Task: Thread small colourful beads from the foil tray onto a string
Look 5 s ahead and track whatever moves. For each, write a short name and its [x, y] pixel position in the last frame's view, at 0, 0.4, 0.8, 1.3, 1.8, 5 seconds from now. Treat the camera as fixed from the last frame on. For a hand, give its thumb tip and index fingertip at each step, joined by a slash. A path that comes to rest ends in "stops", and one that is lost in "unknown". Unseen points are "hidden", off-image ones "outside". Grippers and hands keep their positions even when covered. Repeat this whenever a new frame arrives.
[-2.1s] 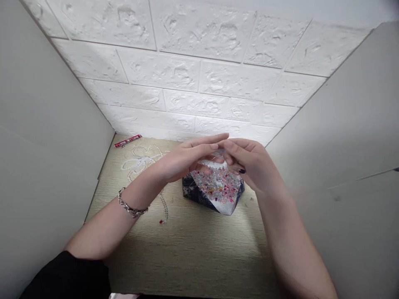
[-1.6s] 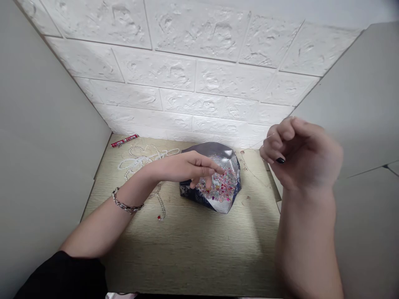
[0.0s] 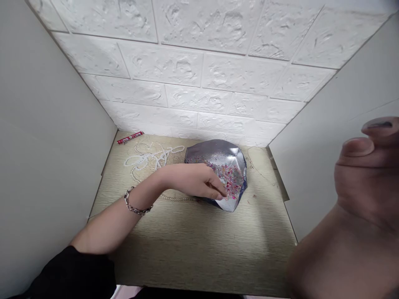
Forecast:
thin clear beading string: [226, 196] [261, 171] [240, 172] [238, 171] [236, 171] [205, 166]
left hand: [222, 200]/[229, 203] [242, 165]/[260, 173] [246, 166]/[249, 174] [241, 160]/[241, 170] [238, 166]/[241, 168] [204, 170]/[203, 172]

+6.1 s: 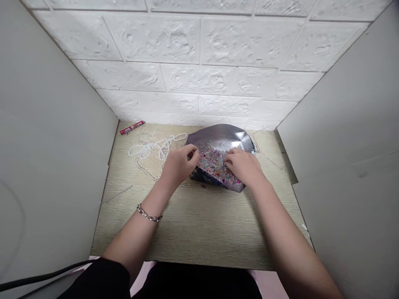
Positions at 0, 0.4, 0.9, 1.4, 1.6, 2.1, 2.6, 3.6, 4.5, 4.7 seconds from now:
thin clear beading string: [197, 149] [202, 150] [215, 161] [217, 173] [219, 175] [219, 174] [218, 173] [217, 171] [216, 160] [216, 160]
left hand: [197, 153]/[198, 158] [202, 152]/[202, 157] [213, 165]/[216, 165] [214, 175]/[213, 179] [217, 177]/[215, 181] [218, 177]/[217, 181] [216, 175]/[215, 179] [216, 174]/[212, 179] [215, 164]/[216, 166] [215, 164]/[217, 167]
right hand: [227, 161]/[226, 165] [229, 152]/[226, 155] [240, 149]/[236, 153] [245, 165]/[237, 164] [243, 169]/[234, 170] [244, 169]/[231, 166] [246, 168]/[237, 166] [237, 168]/[231, 171] [226, 158]/[224, 156] [224, 159]/[222, 157]

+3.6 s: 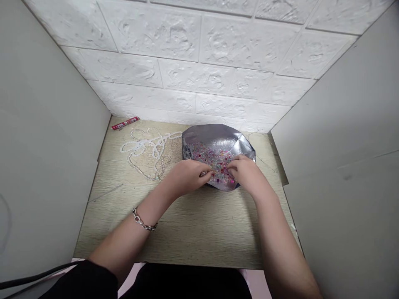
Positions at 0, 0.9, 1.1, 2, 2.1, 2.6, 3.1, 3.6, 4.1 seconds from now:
thin clear beading string: [213, 170] [212, 159] stops
left hand: [211, 174]/[207, 178] [211, 163]/[212, 166] stops
right hand: [232, 168]/[226, 171] [222, 157]/[220, 155] [220, 159]/[218, 156] [219, 160]/[219, 158] stops

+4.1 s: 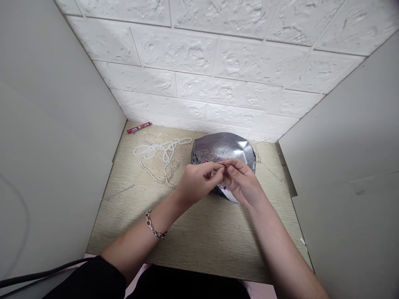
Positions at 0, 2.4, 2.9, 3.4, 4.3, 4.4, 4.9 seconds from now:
thin clear beading string: [223, 166] [217, 172] [218, 176] [212, 171] [227, 168] [224, 165] [219, 159]
left hand: [222, 171]/[224, 171] [206, 169]/[206, 173] [208, 166]/[204, 182] [207, 164]/[199, 178] [230, 172]/[228, 173] [227, 167]/[225, 169] [220, 159]/[219, 163]

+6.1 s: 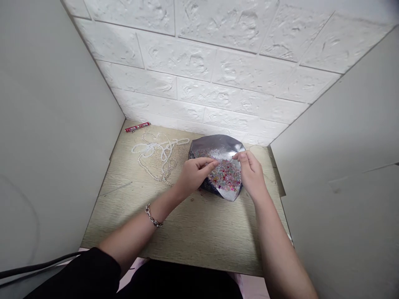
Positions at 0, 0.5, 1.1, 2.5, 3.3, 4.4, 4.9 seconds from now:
left hand: [219, 164]/[219, 166] [219, 166]/[222, 167] [218, 165]/[221, 166] [219, 167]/[221, 169] [218, 167]/[220, 169] [218, 166]/[219, 173] [220, 167]/[218, 176]
right hand: [240, 154]/[233, 160] [224, 165]/[222, 162] [223, 165]/[219, 161] [221, 168]/[222, 163] [219, 168]/[220, 163] stops

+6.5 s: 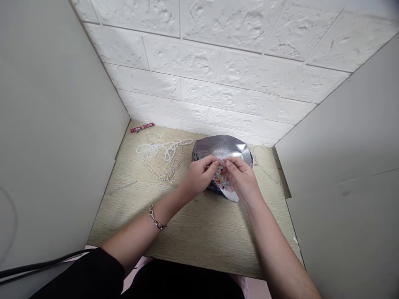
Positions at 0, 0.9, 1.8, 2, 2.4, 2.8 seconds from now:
right hand: [227, 162]/[226, 161] [226, 166]/[221, 162] [226, 167]/[219, 162] stops

